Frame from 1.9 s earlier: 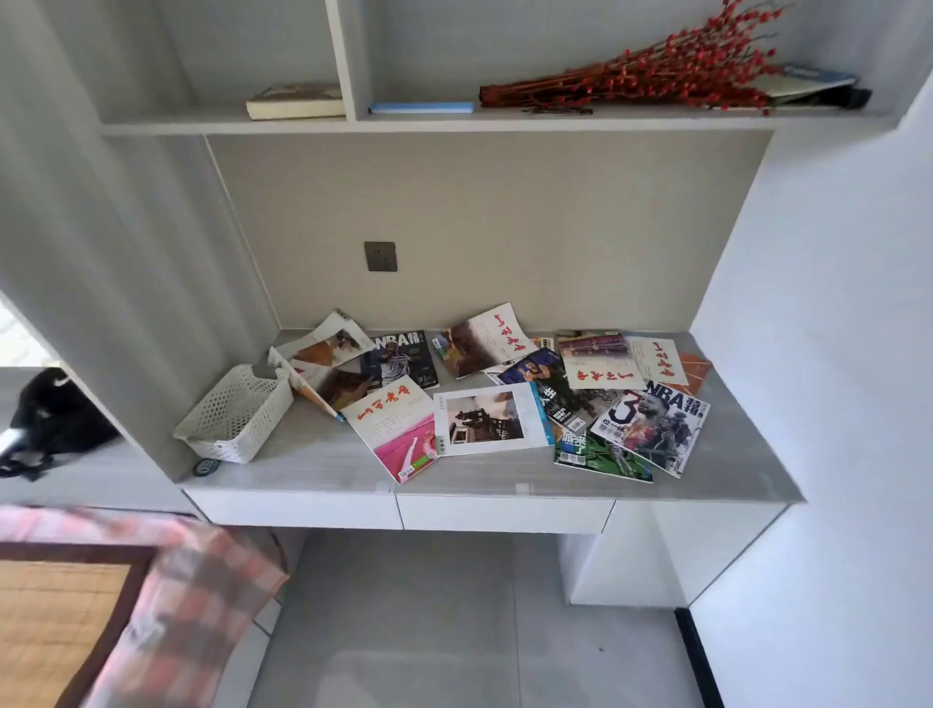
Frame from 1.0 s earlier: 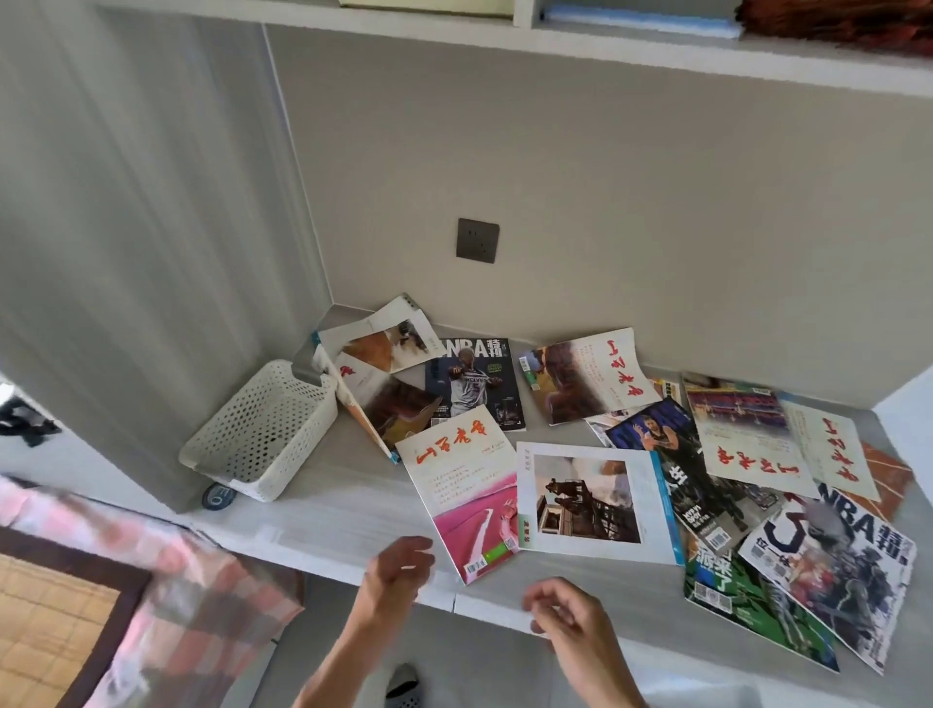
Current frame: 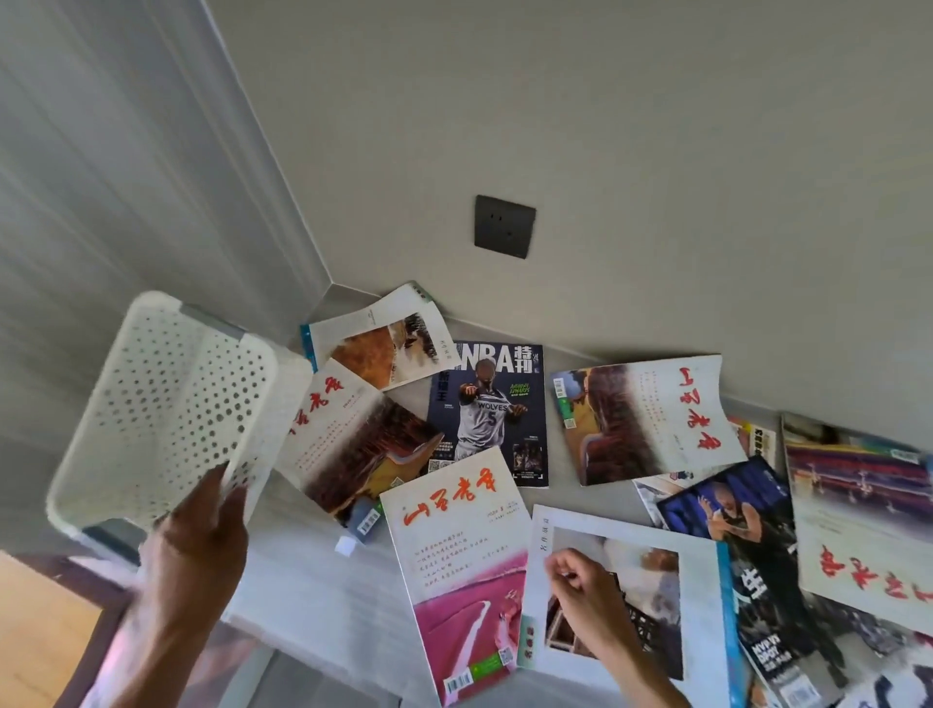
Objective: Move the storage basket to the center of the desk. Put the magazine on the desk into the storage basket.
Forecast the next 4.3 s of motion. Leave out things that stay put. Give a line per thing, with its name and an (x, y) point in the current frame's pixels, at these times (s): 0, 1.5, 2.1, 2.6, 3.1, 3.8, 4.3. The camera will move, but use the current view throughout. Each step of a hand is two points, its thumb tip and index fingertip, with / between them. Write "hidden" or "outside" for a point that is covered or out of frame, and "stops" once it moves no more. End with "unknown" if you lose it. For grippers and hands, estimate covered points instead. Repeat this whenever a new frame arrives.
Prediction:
white plastic storage basket: (178, 416) (502, 401) stops
white magazine with green landscape cover: (630, 606) (558, 579) (557, 481) (497, 339) (504, 342) (518, 352) (518, 352)
left hand: (252, 491)/(246, 476) (523, 587)/(511, 573) (548, 562)/(550, 494) (450, 364)/(456, 338) (444, 391)/(437, 367) (421, 434)/(413, 414) (437, 562)/(439, 551)
right hand: (553, 571)/(548, 576) (641, 633)/(632, 601) (557, 507)/(554, 491) (577, 360)/(565, 334) (568, 365)/(557, 344) (562, 460)/(563, 444) (524, 603)/(546, 568)

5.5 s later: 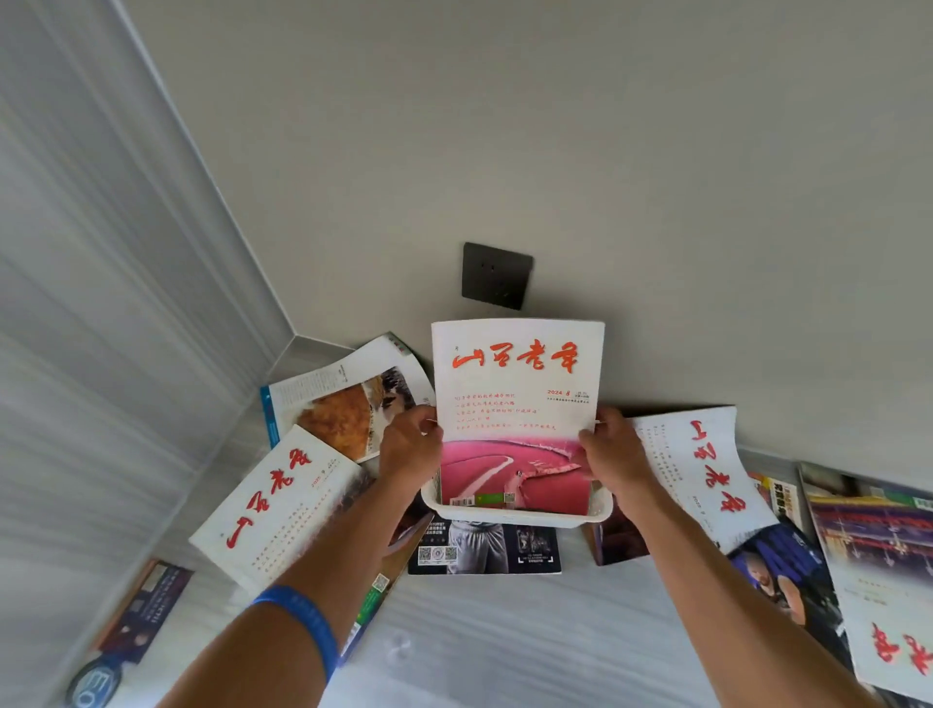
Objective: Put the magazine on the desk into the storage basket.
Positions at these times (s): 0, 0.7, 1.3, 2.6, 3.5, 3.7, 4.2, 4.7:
white magazine with red-brown forest cover: (292, 518) (321, 510) (323, 508) (456, 480) (530, 434) stops
white magazine with red-brown forest cover: (682, 482) (682, 482) (682, 482) (682, 482) (682, 482) (682, 482) (682, 484) (717, 522)
left hand: (436, 426)/(442, 414) (347, 558)/(341, 574) (382, 600)/(376, 550) (366, 561)/(373, 549) (518, 535)/(537, 515) (614, 608)/(631, 582) (612, 604)/(632, 545) (665, 664)/(683, 596)
right hand: (584, 431)/(582, 409) (520, 574)/(507, 541) (519, 576)/(506, 544) (528, 483)/(513, 472) (636, 520)/(633, 497) (694, 635)/(691, 568) (699, 692)/(704, 604) (730, 595)/(722, 594)

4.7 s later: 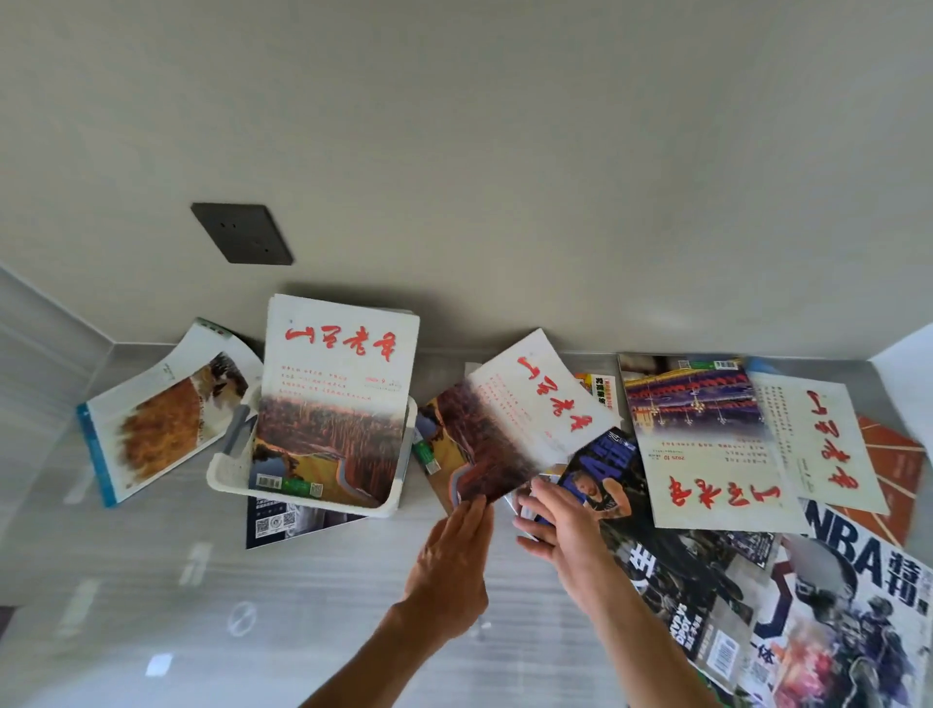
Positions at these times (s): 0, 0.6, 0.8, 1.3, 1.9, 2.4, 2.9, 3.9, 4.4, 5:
white plastic storage basket: (309, 479) (316, 477) (330, 462) (314, 463) stops
white magazine with red-brown forest cover: (510, 423) (561, 419) (566, 455) (382, 515) (340, 364) (348, 369) (350, 378) (343, 379) (343, 379) hidden
forest-cover magazine with orange picture on back: (171, 413) (171, 413) (171, 413) (171, 413) (171, 413) (171, 413) (171, 413) (132, 554) (155, 575) (324, 350)
left hand: (471, 560)/(486, 497) (362, 496)/(366, 484) (396, 475)/(385, 441) (290, 567)/(303, 556) (259, 444)/(271, 396) (278, 457)/(268, 413) (265, 435)/(269, 425) (153, 603)/(164, 563) (6, 654)/(7, 644) (236, 385)/(238, 370)
right hand: (525, 485)/(525, 486) (586, 474)/(577, 472) (601, 519)/(590, 516) (461, 530)/(453, 528) (381, 395)/(386, 362) (340, 485)/(341, 470) (344, 482)/(344, 481) (339, 506)/(334, 476) (227, 603)/(234, 542) (373, 348)/(381, 329)

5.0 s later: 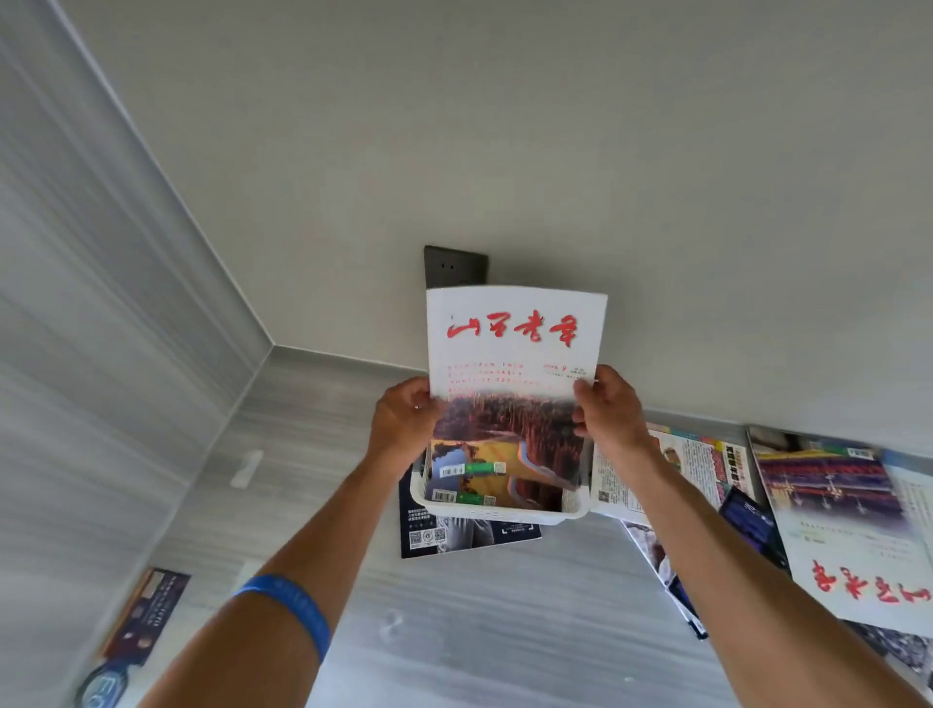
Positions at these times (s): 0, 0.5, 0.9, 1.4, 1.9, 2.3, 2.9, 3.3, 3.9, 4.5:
forest-cover magazine with orange picture on back: (513, 387) (504, 414) (519, 405) (511, 410) (524, 412) (524, 412) hidden hidden hidden hidden
dark blue NBA magazine: (466, 528) (455, 521) (462, 508) (337, 531) (483, 522) (524, 553) (517, 390) (505, 417) stops
white NBA magazine with black back cover: (765, 562) (765, 562) (765, 562) (765, 562) (765, 562) (765, 562) (765, 562) (765, 562) (765, 562) (784, 619)
left hand: (443, 408)/(444, 394) (406, 491)/(420, 512) (436, 514)/(437, 506) (285, 619)/(280, 589) (419, 609)/(420, 563) (441, 551)/(456, 531) (436, 367)/(445, 358) (439, 428)/(419, 412) (445, 506)/(431, 465) (715, 659)/(716, 618)
right hand: (572, 394)/(574, 377) (525, 510)/(513, 471) (532, 520)/(535, 515) (522, 504)/(519, 493) (540, 557)/(536, 507) (592, 574)/(597, 561) (588, 420)/(577, 417) (581, 473)/(594, 443) (586, 516)/(585, 520) outside/(866, 685)

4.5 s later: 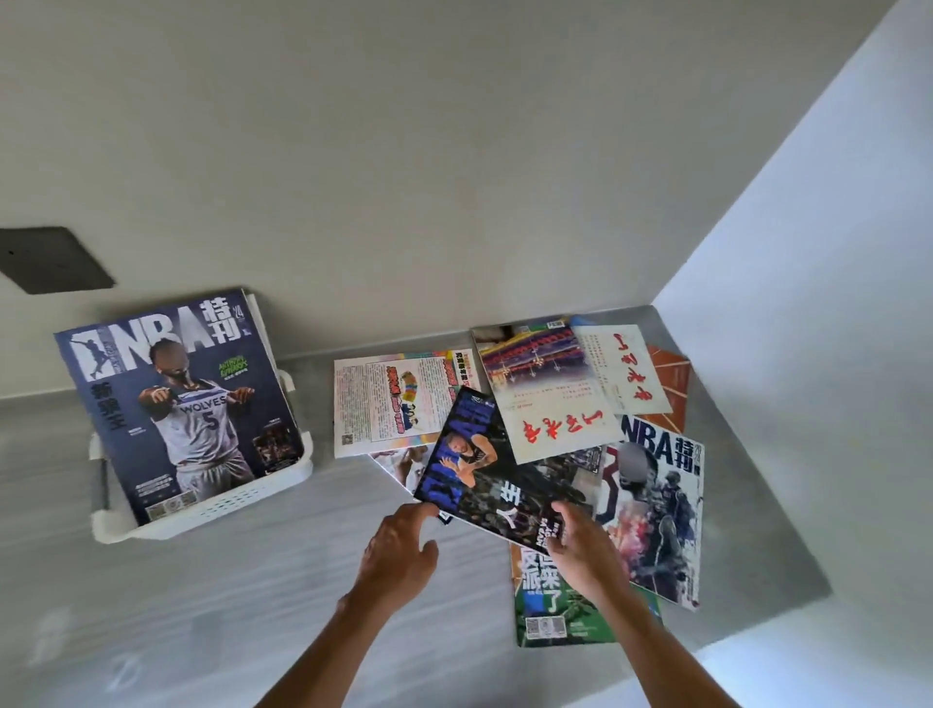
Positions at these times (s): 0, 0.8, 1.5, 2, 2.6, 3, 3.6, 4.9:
white NBA magazine with black back cover: (503, 479) (440, 571) (357, 565) (295, 536) (175, 384) (179, 409) (197, 402) (197, 402)
NBA magazine with large 3 on cover: (649, 508) (649, 508) (649, 508) (649, 508) (649, 508) (649, 508) (641, 504) (528, 536)
left hand: (432, 541)/(436, 506) (458, 601)/(464, 537) (337, 580)/(344, 554) (189, 597)/(199, 594) (53, 430)/(55, 417) (134, 470)/(117, 437) (523, 543)/(529, 517) (454, 544)/(462, 539)
right hand: (547, 538)/(556, 501) (518, 556)/(519, 498) (399, 538)/(408, 531) (360, 523)/(353, 519) (236, 357)/(228, 355) (295, 468)/(290, 426) (598, 568)/(623, 526) (565, 548)/(567, 533)

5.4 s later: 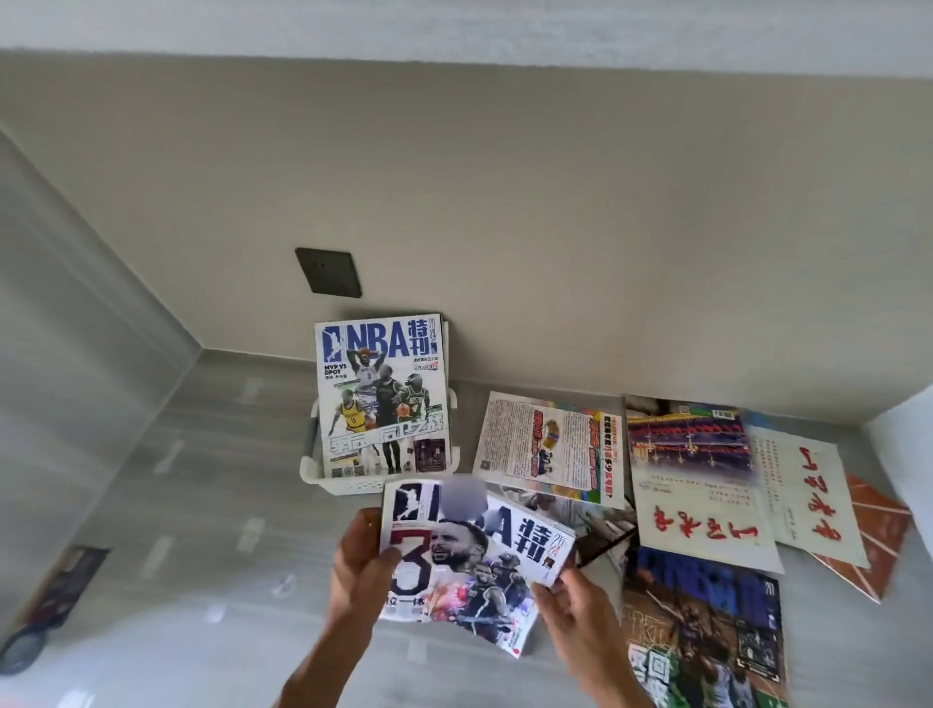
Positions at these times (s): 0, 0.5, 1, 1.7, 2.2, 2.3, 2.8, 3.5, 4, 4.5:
white plastic storage basket: (379, 461) (374, 461) (369, 461) (387, 615) (387, 615) (387, 615) (387, 615) (394, 617) (374, 509) (389, 516)
NBA magazine with large 3 on cover: (469, 562) (399, 422) (379, 397) (414, 543) (414, 539) (412, 542) (424, 536) (421, 551) (378, 459) (374, 454)
left hand: (398, 562)/(406, 521) (314, 414)/(318, 391) (338, 508)/(346, 463) (335, 568)/(330, 544) (360, 519)/(343, 492) (347, 530)/(331, 490) (376, 509)/(365, 483) (328, 616)/(344, 572) (324, 530)/(323, 493) (322, 558)/(320, 525)
right hand: (534, 586)/(533, 566) (465, 419)/(461, 415) (415, 502)/(411, 461) (465, 593)/(477, 579) (449, 516)/(471, 493) (442, 533)/(468, 501) (465, 521)/(479, 502) (480, 641)/(496, 610) (444, 510)/(453, 489) (583, 611)/(592, 581)

